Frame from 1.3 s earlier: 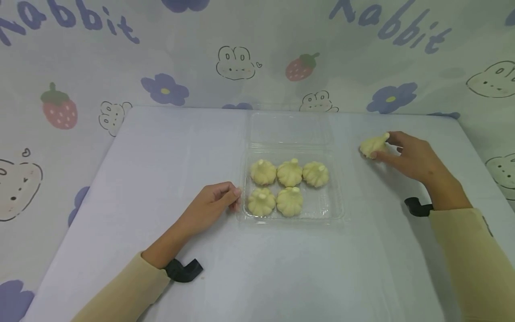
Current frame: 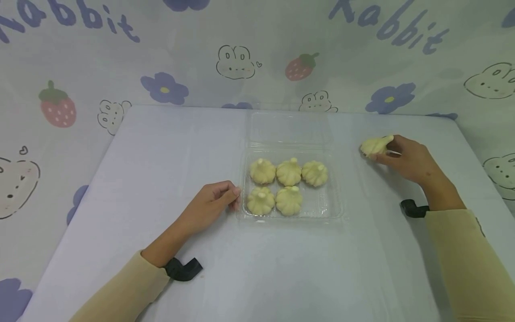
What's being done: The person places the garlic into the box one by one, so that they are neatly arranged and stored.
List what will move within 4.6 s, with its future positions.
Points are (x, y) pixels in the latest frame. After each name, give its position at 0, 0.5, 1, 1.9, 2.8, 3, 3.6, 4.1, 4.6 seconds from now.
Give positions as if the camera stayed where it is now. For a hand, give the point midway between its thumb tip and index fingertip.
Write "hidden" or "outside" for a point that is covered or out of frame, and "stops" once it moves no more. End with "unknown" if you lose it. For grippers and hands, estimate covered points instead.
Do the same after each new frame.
garlic bulb: (374, 147) (375, 147) (375, 140) (353, 159) (322, 194) (319, 195) stops
right hand: (376, 149) (376, 150) (375, 144) (355, 164) (324, 196) (321, 198) stops

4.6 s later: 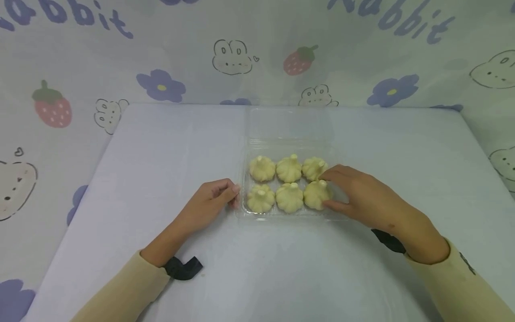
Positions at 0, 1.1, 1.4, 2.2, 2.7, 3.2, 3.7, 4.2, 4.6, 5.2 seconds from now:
left hand: (233, 197) (225, 145) (230, 119) (237, 120) (237, 117) (237, 109) (235, 104) (232, 107) (226, 120) (223, 155)
right hand: (319, 195) (339, 155) (338, 122) (327, 121) (327, 120) (331, 112) (336, 109) (345, 114) (350, 128) (355, 162)

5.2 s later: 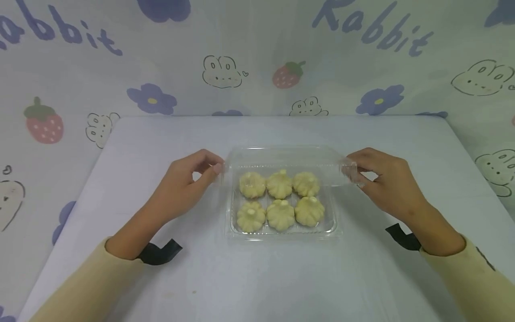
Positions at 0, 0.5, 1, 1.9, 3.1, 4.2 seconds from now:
left hand: (214, 167) (219, 187) (219, 195) (222, 211) (219, 213) unknown
right hand: (343, 170) (337, 185) (333, 196) (334, 205) (334, 206) unknown

